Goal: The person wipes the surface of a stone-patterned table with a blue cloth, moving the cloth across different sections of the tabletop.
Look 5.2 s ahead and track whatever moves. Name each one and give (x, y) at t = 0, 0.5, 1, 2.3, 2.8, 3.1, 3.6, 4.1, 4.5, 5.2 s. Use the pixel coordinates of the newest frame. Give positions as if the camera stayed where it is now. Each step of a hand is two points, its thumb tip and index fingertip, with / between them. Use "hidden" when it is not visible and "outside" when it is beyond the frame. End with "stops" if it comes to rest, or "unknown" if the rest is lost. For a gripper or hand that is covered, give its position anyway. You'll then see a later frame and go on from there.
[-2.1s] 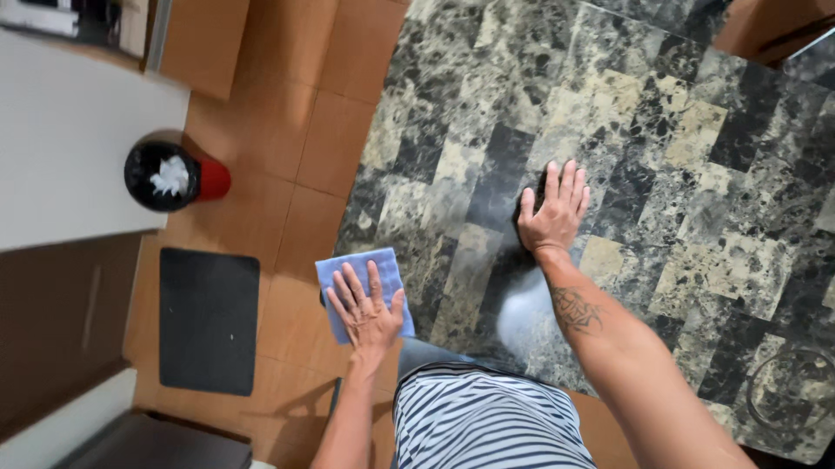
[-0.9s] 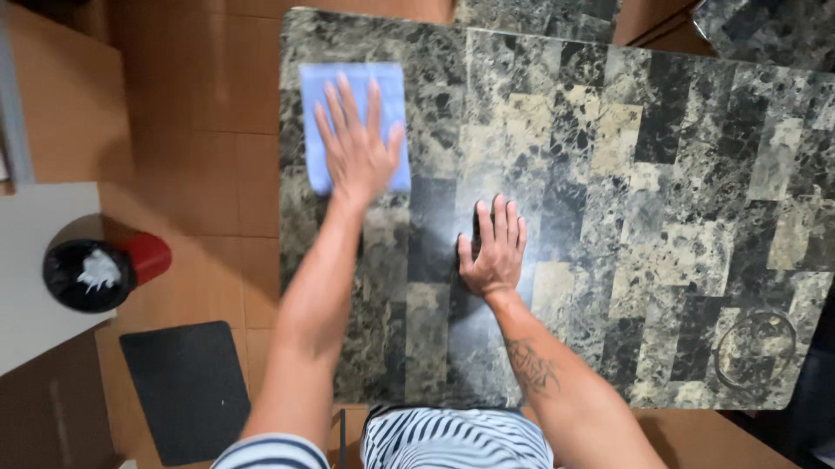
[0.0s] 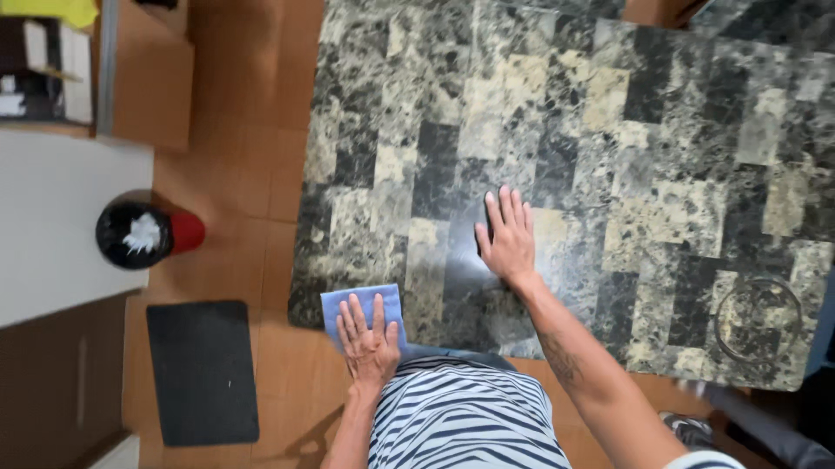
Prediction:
folded blue cloth: (364, 319) (378, 147) (387, 35) (406, 287) (420, 100) (430, 32) (430, 229) (417, 335) (427, 245) (444, 26)
left hand: (396, 321)/(379, 295) (413, 139)/(396, 108) (423, 24)/outside (444, 279)/(425, 250) (459, 91)/(442, 59) (478, 16)/outside (468, 218)/(446, 190) (450, 330)/(427, 305) (463, 238)/(445, 209) (486, 9)/outside
right hand: (476, 222)/(487, 193) (532, 169)/(561, 144) (536, 167)/(564, 144) (552, 190)/(574, 161) (555, 194)/(576, 165) (558, 197)/(578, 170) (554, 189)/(578, 161) (552, 189)/(576, 160) (555, 190)/(578, 162) (560, 191)/(581, 163)

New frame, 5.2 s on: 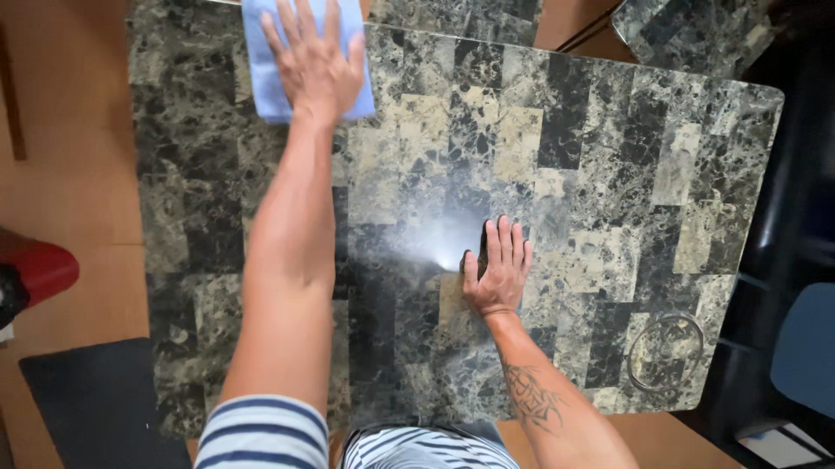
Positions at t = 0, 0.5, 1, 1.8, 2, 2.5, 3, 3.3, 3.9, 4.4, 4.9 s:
folded blue cloth: (308, 55) (349, 350) (361, 419) (350, 84) (359, 59) (367, 302) (372, 414) (375, 366) (395, 71) (395, 246) (374, 416)
left hand: (362, 33)/outside (391, 333)/(370, 305) (400, 409)/(379, 385) (400, 87)/(378, 38) (409, 37)/(385, 5) (409, 295)/(392, 262) (413, 410)/(393, 388) (415, 351)/(401, 321) (446, 55)/(425, 18) (438, 230)/(421, 200) (416, 406)/(391, 392)
right hand: (469, 253)/(490, 221) (463, 244)/(486, 213) (462, 243)/(486, 212) (466, 254)/(490, 222) (468, 254)/(491, 223) (463, 247)/(489, 216) (483, 251)/(504, 211) (518, 237)/(543, 211) (525, 249)/(546, 221) (523, 238)/(546, 212) (522, 255)/(544, 220)

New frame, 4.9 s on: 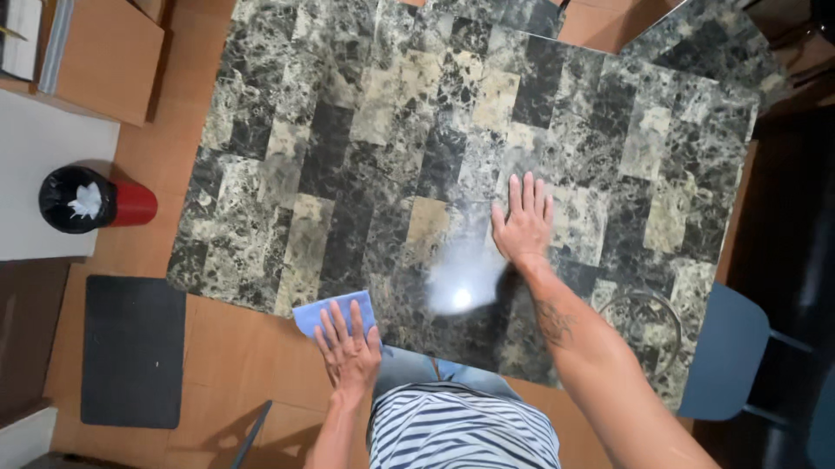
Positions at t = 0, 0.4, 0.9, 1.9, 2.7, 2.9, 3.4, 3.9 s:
folded blue cloth: (335, 320) (359, 310) (414, 102) (379, 318) (431, 214) (449, 131) (465, 57) (418, 310)
left hand: (376, 329)/(356, 303) (393, 307)/(391, 279) (452, 96)/(446, 68) (416, 308)/(401, 280) (469, 215)/(464, 185) (488, 131)/(484, 101) (508, 52)/(501, 24) (453, 303)/(444, 274)
right hand: (494, 208)/(516, 177) (520, 215)/(543, 187) (524, 219)/(544, 191) (520, 212)/(546, 186) (553, 193)/(594, 168) (556, 192)/(595, 167) stops

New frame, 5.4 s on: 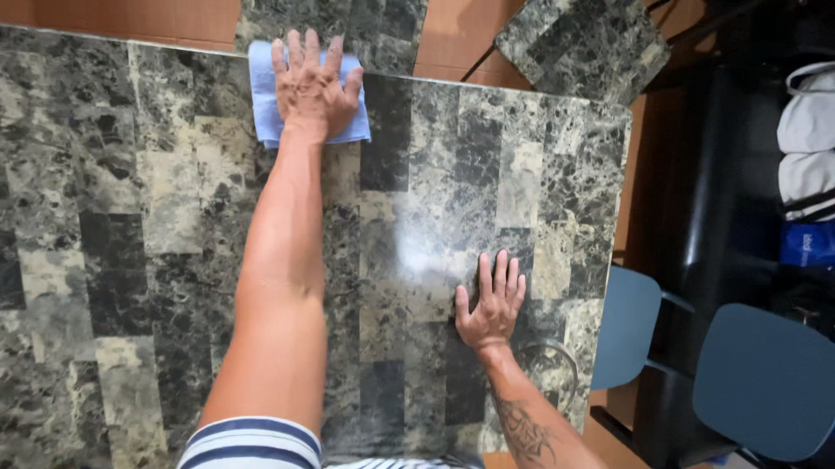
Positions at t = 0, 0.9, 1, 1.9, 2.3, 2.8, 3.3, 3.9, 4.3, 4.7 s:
folded blue cloth: (308, 95) (320, 452) (319, 457) (330, 254) (349, 87) (342, 283) (354, 455) (360, 395) (353, 212) (371, 92)
left hand: (363, 75)/(340, 37) (364, 442)/(344, 415) (364, 451)/(345, 425) (377, 241)/(357, 206) (399, 59)/(371, 24) (386, 268)/(364, 239) (391, 432)/(361, 413) (400, 371)/(374, 346) (401, 197)/(378, 162) (425, 82)/(396, 52)
right hand: (457, 288)/(483, 256) (451, 311)/(476, 281) (447, 343)/(470, 312) (451, 287)/(486, 259) (458, 294)/(491, 263) (453, 286)/(486, 258) (430, 373)/(433, 336) (446, 246)/(466, 205) (452, 240)/(472, 202) (465, 240)/(480, 205)

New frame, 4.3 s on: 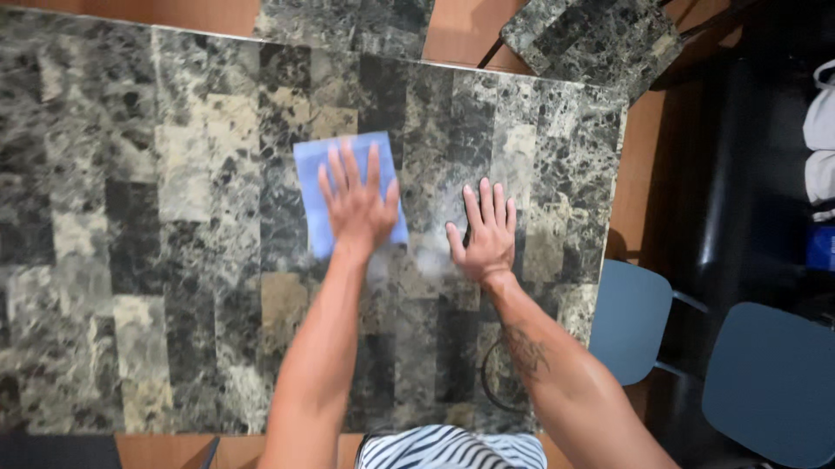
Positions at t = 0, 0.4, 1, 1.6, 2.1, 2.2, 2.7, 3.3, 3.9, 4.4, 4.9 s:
folded blue cloth: (350, 193) (372, 82) (358, 391) (365, 395) (387, 167) (394, 117) (394, 143) (392, 422) (409, 390) (425, 150) (442, 129)
left hand: (397, 180)/(374, 145) (423, 71)/(396, 43) (397, 369)/(366, 347) (403, 378)/(384, 353) (430, 158)/(412, 123) (440, 110)/(420, 75) (443, 140)/(422, 102) (438, 418)/(415, 391) (441, 367)/(421, 340) (466, 134)/(454, 98) (482, 121)/(478, 85)
right hand: (446, 225)/(466, 187) (459, 225)/(474, 190) (454, 221)/(470, 184) (493, 271)/(513, 237) (492, 252)/(518, 222) (492, 254)/(519, 223) (493, 253)/(519, 222) (486, 244)/(515, 215) (526, 240)/(556, 204) (536, 241)/(559, 207) (540, 239)/(561, 206)

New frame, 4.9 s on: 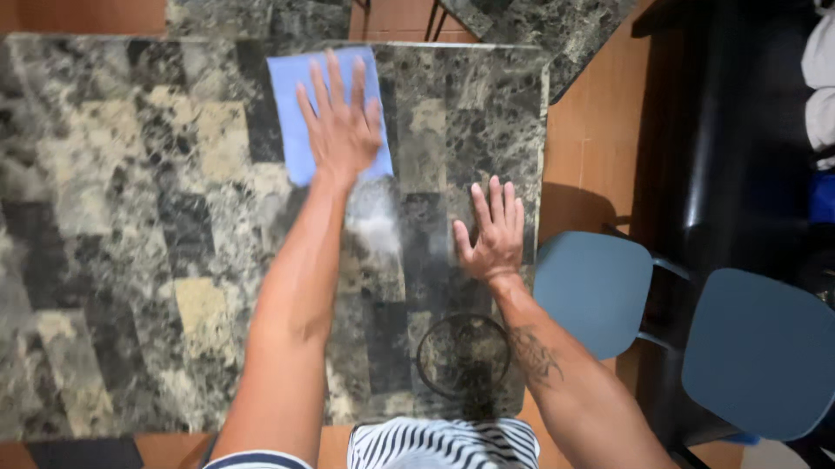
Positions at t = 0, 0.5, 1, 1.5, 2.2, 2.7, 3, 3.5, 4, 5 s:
folded blue cloth: (330, 115) (372, 408) (390, 383) (362, 156) (375, 141) (409, 416) (423, 407) (412, 245) (424, 285) (446, 360)
left hand: (376, 101)/(359, 62) (409, 392)/(392, 368) (427, 370)/(418, 342) (405, 145)/(393, 109) (424, 132)/(403, 92) (447, 402)/(427, 377) (459, 399)/(446, 373) (450, 222)/(443, 190) unknown
right hand: (457, 224)/(475, 187) (451, 217)/(472, 181) (468, 241)/(481, 204) (477, 247)/(486, 214) (478, 241)/(488, 210) (471, 236)/(484, 204) (471, 238)/(483, 205) (480, 254)/(488, 224) (482, 253)/(490, 223) (509, 283)/(512, 255)

